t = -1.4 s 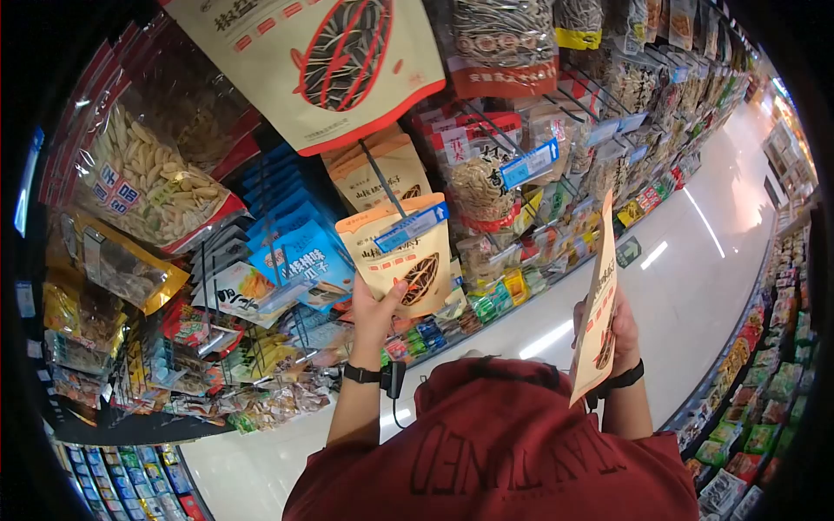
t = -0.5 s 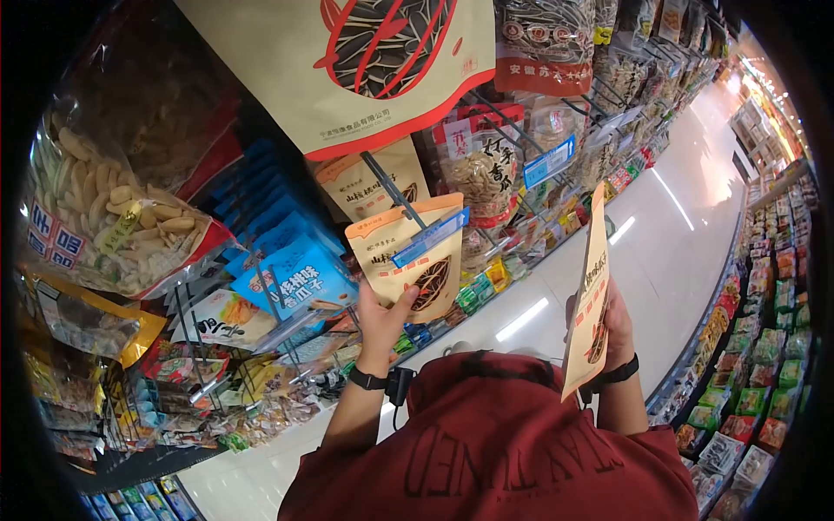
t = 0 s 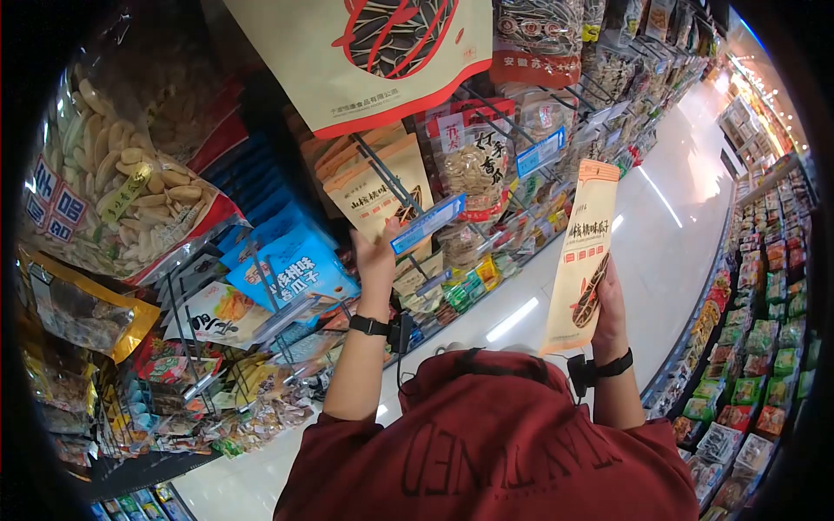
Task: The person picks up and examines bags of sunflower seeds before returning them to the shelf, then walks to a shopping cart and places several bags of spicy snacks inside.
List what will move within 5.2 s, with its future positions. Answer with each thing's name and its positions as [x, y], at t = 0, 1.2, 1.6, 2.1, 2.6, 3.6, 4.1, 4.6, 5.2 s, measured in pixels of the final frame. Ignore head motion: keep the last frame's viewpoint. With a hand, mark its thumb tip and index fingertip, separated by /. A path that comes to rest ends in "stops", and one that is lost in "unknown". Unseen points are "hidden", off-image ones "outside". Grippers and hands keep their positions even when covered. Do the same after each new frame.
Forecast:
cream and orange sunflower seed pouch: [581, 260] [616, 271] [623, 282] [627, 309] [623, 294] [655, 275] [616, 269] [482, 269] [422, 253]
left hand: [396, 223]/[371, 211] [615, 312]/[610, 289] [653, 308]/[668, 310] [660, 330]/[667, 335] [654, 315]/[669, 319] [675, 317]/[659, 287] [628, 308]/[611, 284] [439, 248]/[453, 241] [372, 230]/[386, 223]
right hand: [605, 283]/[586, 240] [697, 333]/[681, 300] [704, 336]/[695, 317] [710, 333]/[692, 316] [701, 314]/[688, 299] [687, 300]/[675, 271] [653, 295]/[648, 260] [519, 295]/[512, 265] [451, 274]/[452, 239]

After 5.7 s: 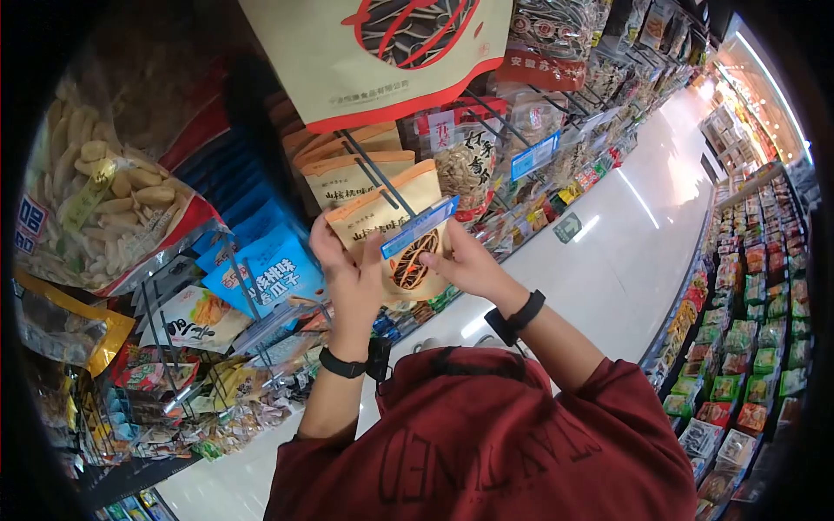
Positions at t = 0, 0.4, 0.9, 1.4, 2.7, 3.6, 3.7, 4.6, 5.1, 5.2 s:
cream and orange sunflower seed pouch: [397, 237] [371, 196] [386, 202] stops
clear seed bag with red trim: [463, 159] [463, 159] [463, 159] [476, 148] [468, 177] [554, 261] [561, 281] [686, 262] stops
clear seed bag with red trim: hidden hidden hidden hidden [433, 158] [508, 230] [517, 247] [637, 266] [678, 312] [687, 317]
left hand: [375, 233]/[330, 209] [404, 262]/[384, 238] [475, 220]/[428, 196] [485, 180]/[461, 171] [474, 199]/[440, 189] [524, 265]/[508, 249] [539, 285]/[519, 255] [631, 261]/[636, 255] [674, 293]/[679, 289] [678, 302]/[687, 290]
right hand: [425, 257]/[427, 227] [411, 230]/[410, 210] [497, 199]/[510, 177] [503, 164]/[497, 140] [498, 182]/[471, 150] [585, 244]/[558, 248] [589, 260]/[563, 265] [699, 275]/[685, 259] [697, 264]/[680, 249] [697, 261]/[680, 247]

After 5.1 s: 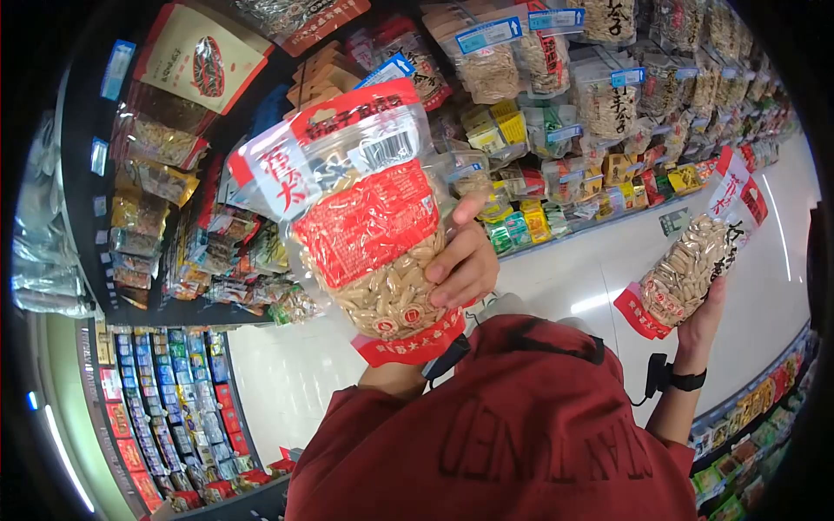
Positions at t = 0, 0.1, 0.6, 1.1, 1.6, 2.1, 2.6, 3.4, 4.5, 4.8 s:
clear seed bag with red trim: [695, 254] [696, 251] [706, 255] [712, 279] [697, 261] [648, 223] [568, 176] [422, 54] [453, 61] [539, 125]
clear seed bag with red trim: [365, 224] [355, 231] [376, 215] [411, 213] [514, 193] [416, 133] [411, 121] [410, 89] stops
left hand: [439, 218]/[457, 217] [430, 230]/[453, 218] [415, 212]/[470, 206] [446, 221]/[515, 229] [487, 192]/[498, 189] [397, 139]/[402, 135] [389, 128]/[394, 123] [397, 100]/[397, 98] [417, 140]/[409, 139] [449, 172]/[469, 145]
right hand: [725, 277]/[710, 246] [724, 272]/[709, 240] [734, 274]/[715, 245] [741, 295]/[722, 266] [724, 276]/[705, 248] [672, 237]/[663, 221] [582, 183]/[588, 175] [415, 83]/[442, 46] [445, 93]/[479, 57] [550, 149]/[563, 143]

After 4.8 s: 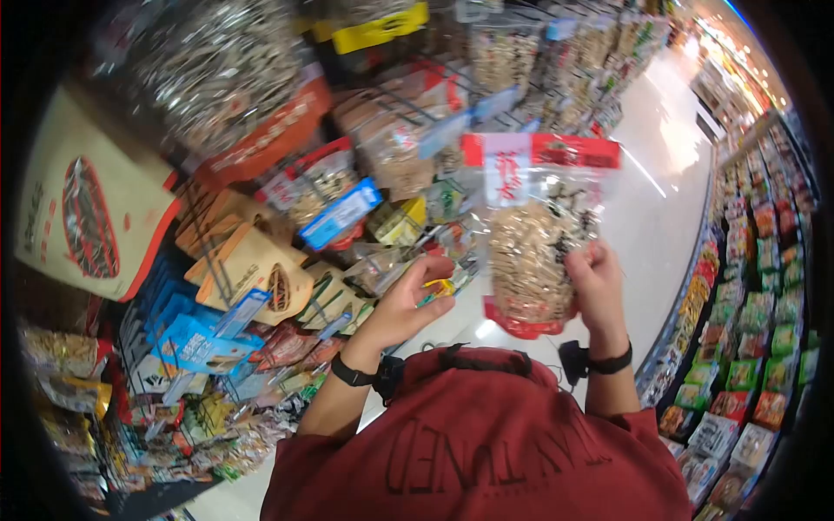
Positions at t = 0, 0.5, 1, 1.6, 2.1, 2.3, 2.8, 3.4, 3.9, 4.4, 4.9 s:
clear seed bag with red trim: [537, 232] [645, 248] [667, 266] [632, 299] [645, 301] [637, 301] [594, 269] [404, 263] [345, 232] [344, 231] [338, 219]
left hand: [453, 302]/[449, 263] [604, 293]/[589, 261] [641, 309]/[618, 283] [617, 287]/[607, 269] [620, 285]/[649, 274] [611, 287]/[643, 273] [566, 274]/[516, 268] [349, 254]/[348, 242] [308, 227]/[310, 219] [312, 220]/[311, 216] [335, 260]/[285, 247]
right hand: [563, 256]/[559, 241] [641, 292]/[626, 245] [663, 304]/[646, 262] [685, 328]/[676, 291] [679, 331]/[674, 315] [676, 332]/[670, 317] [600, 340]/[597, 285] [449, 294]/[444, 254] [400, 275]/[398, 229] [396, 266]/[392, 218] [377, 240]/[381, 212]

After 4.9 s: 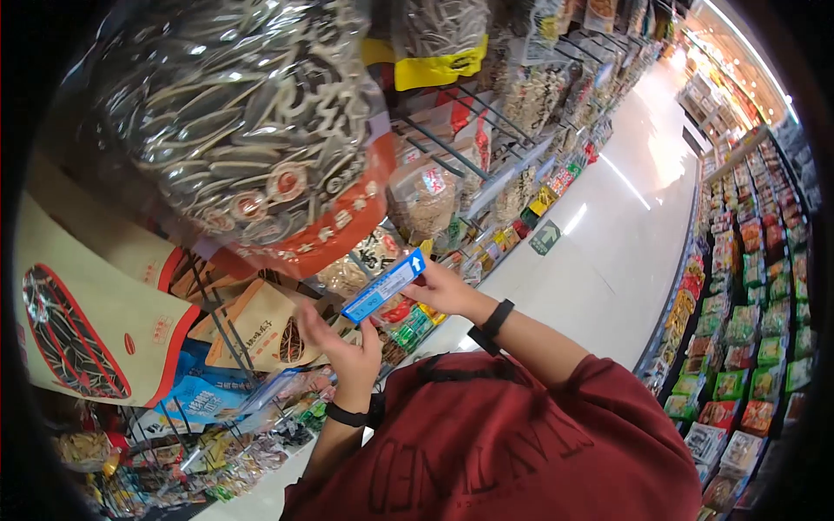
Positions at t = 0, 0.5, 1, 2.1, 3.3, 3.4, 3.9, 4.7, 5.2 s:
clear seed bag with red trim: [362, 271] [369, 244] stops
clear seed pouch with brown top: [424, 198] [424, 198] [420, 197] [459, 197] [523, 255] [541, 262] [544, 295] [681, 340] [668, 343]
clear seed pouch with brown top: hidden hidden hidden hidden hidden [570, 218] [553, 271] [577, 453] [499, 439]
left hand: [361, 317]/[306, 306] [433, 273]/[411, 235] [427, 205]/[407, 191] [478, 207]/[421, 204] [546, 271]/[502, 254] [552, 280]/[510, 262] [509, 316]/[506, 295] [536, 396]/[547, 399] [494, 386]/[497, 389]
right hand: [402, 291]/[402, 258] [425, 289]/[425, 251] [559, 261]/[547, 243] [585, 251]/[574, 241] [600, 264]/[582, 247] [590, 277]/[571, 250] [582, 303]/[559, 282] [668, 335]/[649, 331] [651, 340]/[626, 343]

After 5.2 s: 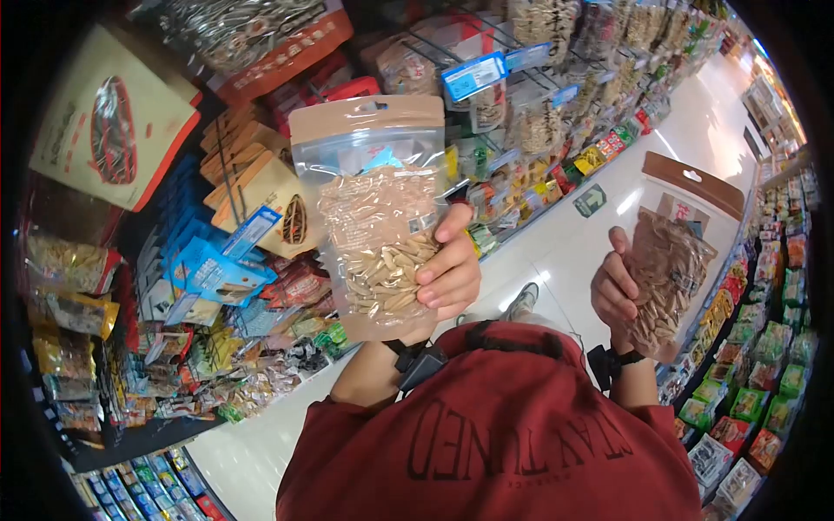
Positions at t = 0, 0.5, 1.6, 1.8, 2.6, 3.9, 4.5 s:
clear seed pouch with brown top: [675, 257] [683, 244] [711, 184] [695, 189] [698, 192] [614, 131] [631, 84]
clear seed pouch with brown top: [377, 219] [427, 181] [508, 172] [504, 144] [469, 117] [420, 93] [420, 93]
left hand: [435, 229]/[440, 235] [461, 205]/[463, 214] [500, 185]/[488, 183] [503, 158]/[472, 156] [469, 124]/[445, 126] [619, 168]/[609, 138] [640, 87]/[663, 102]
right hand: [653, 247]/[619, 240] [677, 246]/[639, 237] [708, 172]/[690, 181] [703, 169]/[674, 184] [698, 168]/[673, 184] [639, 145]/[627, 137] [702, 178]/[685, 160]

